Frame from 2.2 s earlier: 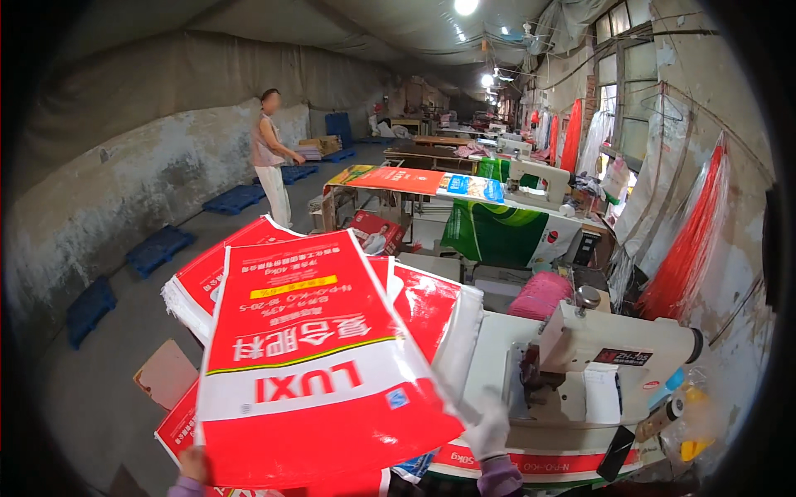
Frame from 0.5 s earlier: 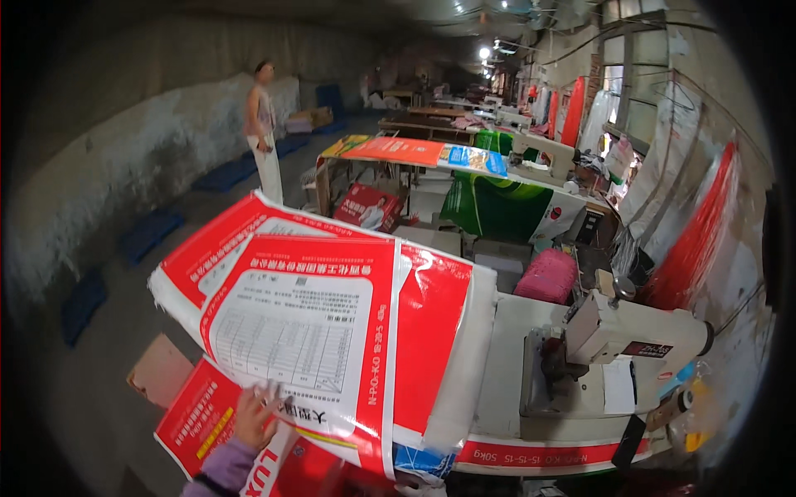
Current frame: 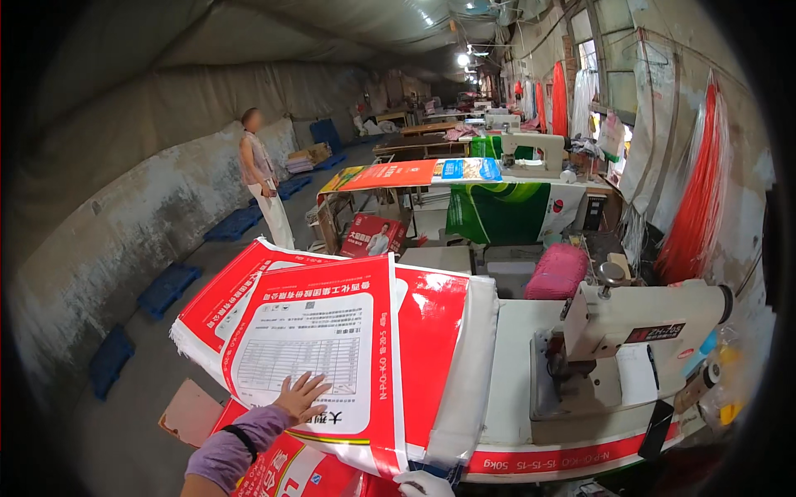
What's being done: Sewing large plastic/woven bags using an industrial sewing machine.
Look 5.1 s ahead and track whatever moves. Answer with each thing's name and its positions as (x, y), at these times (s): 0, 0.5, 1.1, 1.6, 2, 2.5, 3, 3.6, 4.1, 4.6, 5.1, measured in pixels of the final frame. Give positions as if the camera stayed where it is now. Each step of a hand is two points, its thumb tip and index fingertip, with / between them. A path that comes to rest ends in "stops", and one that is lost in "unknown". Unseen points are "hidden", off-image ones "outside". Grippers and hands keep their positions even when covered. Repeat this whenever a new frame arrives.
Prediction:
red LUXI woven bag: (317, 360) (324, 350) (343, 351) (379, 343) (348, 333) (365, 334) (368, 339) (364, 339) (361, 340) (361, 361) (356, 388)
left hand: (324, 410)/(327, 386) (341, 358)/(338, 339) (365, 329)/(348, 320) (375, 363)/(378, 341) (386, 377)/(374, 353) (459, 438)/(451, 428) (467, 455)/(458, 454) (454, 418)/(460, 413) (446, 427)/(437, 439) (389, 494)/(381, 493) outside
right hand: (407, 485)/(404, 476) (420, 465)/(426, 449) (536, 396)/(509, 389) (505, 403)/(501, 406) (487, 436)/(470, 432) (450, 462)/(452, 452) (468, 434)/(461, 436) (464, 438)/(470, 437) (453, 459)/(446, 449) (391, 474)/(396, 468) (529, 402)/(556, 390)

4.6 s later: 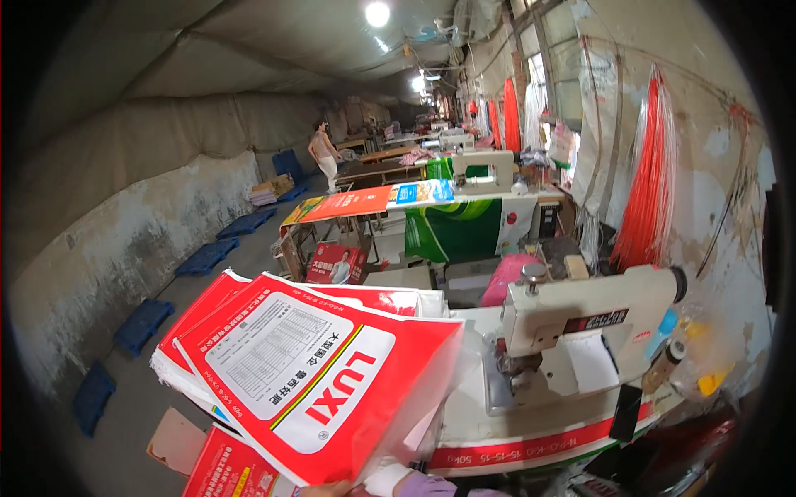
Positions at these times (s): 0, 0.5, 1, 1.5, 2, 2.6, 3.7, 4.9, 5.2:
red LUXI woven bag: (311, 369) (306, 392) (298, 390) (270, 394) (409, 422) (416, 438) (394, 380) (388, 380) (368, 360)
left hand: (355, 492)/(348, 492) outside outside/(259, 495) (201, 316)/(203, 309) (470, 352)/(479, 354) (464, 374)/(479, 377) (434, 479)/(428, 485) outside (471, 490)/(469, 480)
right hand: (357, 477)/(362, 472) (474, 399)/(498, 385) (461, 394)/(466, 391) outside/(322, 496) outside/(529, 493) outside (467, 437)/(462, 424) (479, 446)/(481, 449) (481, 447)/(482, 434)

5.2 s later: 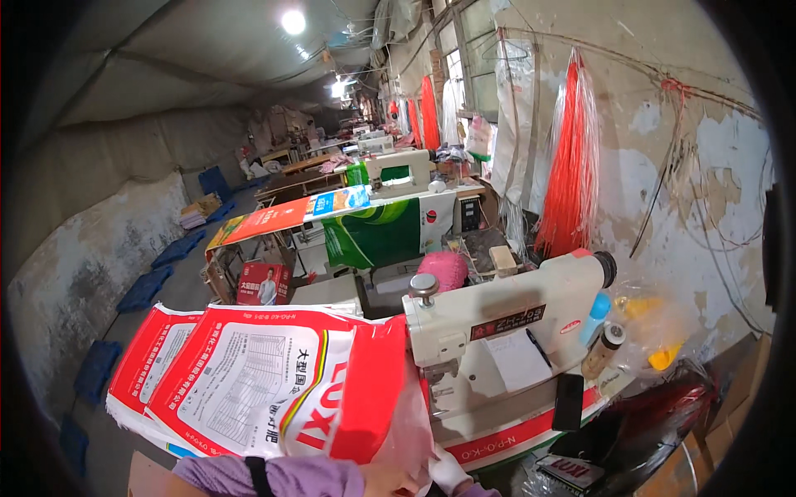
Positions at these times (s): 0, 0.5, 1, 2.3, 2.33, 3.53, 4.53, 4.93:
red LUXI woven bag: (284, 385) (272, 392) (283, 399) (294, 404) (296, 404) (348, 408) (286, 407) (286, 434)
left hand: outside/(405, 492) (409, 496)/(418, 491) outside outside outside outside (206, 412)/(221, 390) (407, 404)/(412, 388)
right hand: (417, 455)/(417, 442) (406, 485)/(394, 481) outside (435, 469)/(432, 460) (433, 461)/(434, 449) (403, 420)/(411, 395) outside outside

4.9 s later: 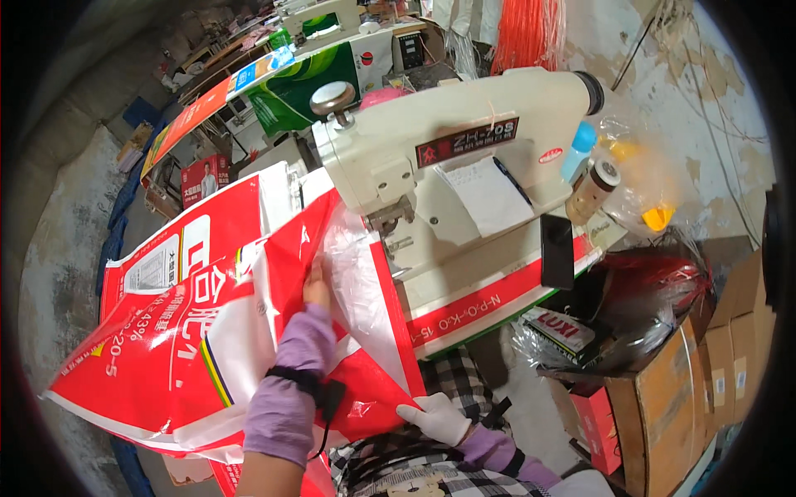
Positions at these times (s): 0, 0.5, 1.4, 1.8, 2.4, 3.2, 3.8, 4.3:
red LUXI woven bag: (230, 348) (247, 338) (218, 295) (211, 372) outside (269, 458) (223, 455) (223, 455)
red LUXI woven bag: (187, 248) (187, 248) (187, 248) (187, 248) (187, 248) (187, 248) (159, 315) (173, 295)
left hand: (373, 265)/(376, 242) (393, 341)/(397, 309) (177, 392)/(171, 366) (253, 483)/(272, 471) outside outside (301, 333)/(283, 327) (282, 314)/(284, 314)
right hand: (392, 416)/(404, 420) (408, 425)/(423, 426) (307, 374)/(305, 365) (363, 347)/(357, 328) (304, 440)/(300, 439) (330, 401)/(331, 403) (332, 440)/(329, 435) (290, 300)/(299, 295)

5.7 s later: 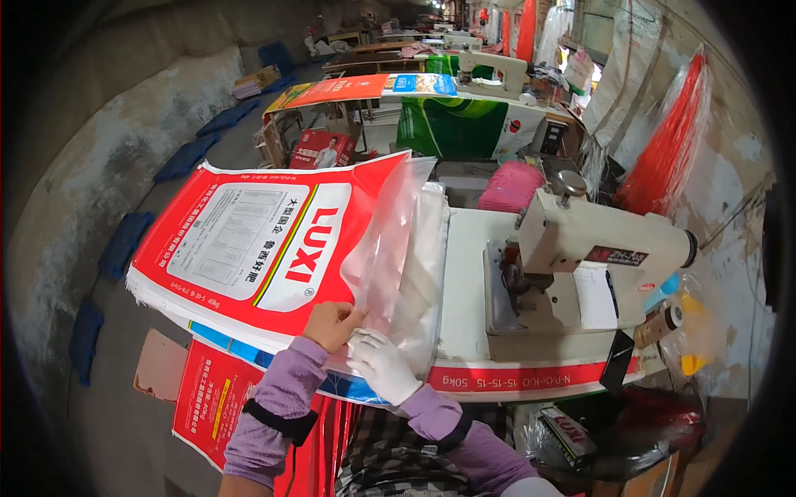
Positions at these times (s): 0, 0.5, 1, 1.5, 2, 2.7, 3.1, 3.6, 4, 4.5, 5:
red LUXI woven bag: (274, 242) (267, 286) (287, 304) (278, 313) (257, 295) (387, 347) (377, 346) (403, 234) (340, 280) (361, 286) (375, 277)
left hand: (358, 312)/(354, 321) (291, 437)/(289, 437) (248, 463)/(254, 452) (243, 468)/(242, 465) (226, 204)/(234, 196) (464, 278)/(479, 281) (460, 281)/(482, 288) (414, 275)/(414, 266) (433, 401)/(433, 407) (438, 430)/(440, 422) (465, 414)/(464, 409)
right hand: (353, 361)/(357, 354) (342, 385)/(341, 381) (462, 314)/(478, 304) (456, 306)/(458, 303) (385, 413)/(383, 385) (502, 460)/(504, 450) (490, 467)/(487, 460) (490, 343)/(492, 329) (461, 377)/(443, 365) (464, 412)/(478, 384) (471, 419)/(492, 387)

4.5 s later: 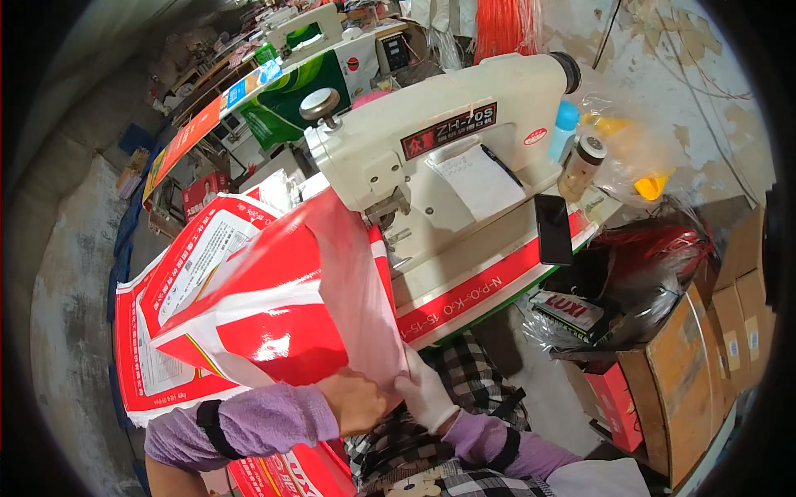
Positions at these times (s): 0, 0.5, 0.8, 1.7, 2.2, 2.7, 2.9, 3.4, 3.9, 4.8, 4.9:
red LUXI woven bag: (267, 304) (274, 282) (283, 266) (266, 273) (228, 218) (232, 307) (242, 316) (228, 351) (239, 312) (209, 379) (212, 398)
left hand: (369, 407)/(369, 398) (365, 389)/(365, 383) (367, 373)/(382, 371) (419, 400)/(421, 384) (134, 220)/(136, 203) (151, 362)/(152, 329) (468, 363)/(500, 330) (379, 276)/(374, 249) (263, 426)/(241, 403) outside/(283, 494) outside
right hand: (392, 376)/(395, 340) (407, 378)/(411, 335) (403, 323)/(398, 317) (380, 305)/(380, 264) (379, 312)/(361, 292) (372, 394)/(362, 386) (382, 407)/(388, 405) (391, 403)/(409, 406) (403, 336)/(398, 332) (309, 304)/(299, 278) (293, 334)/(278, 326)

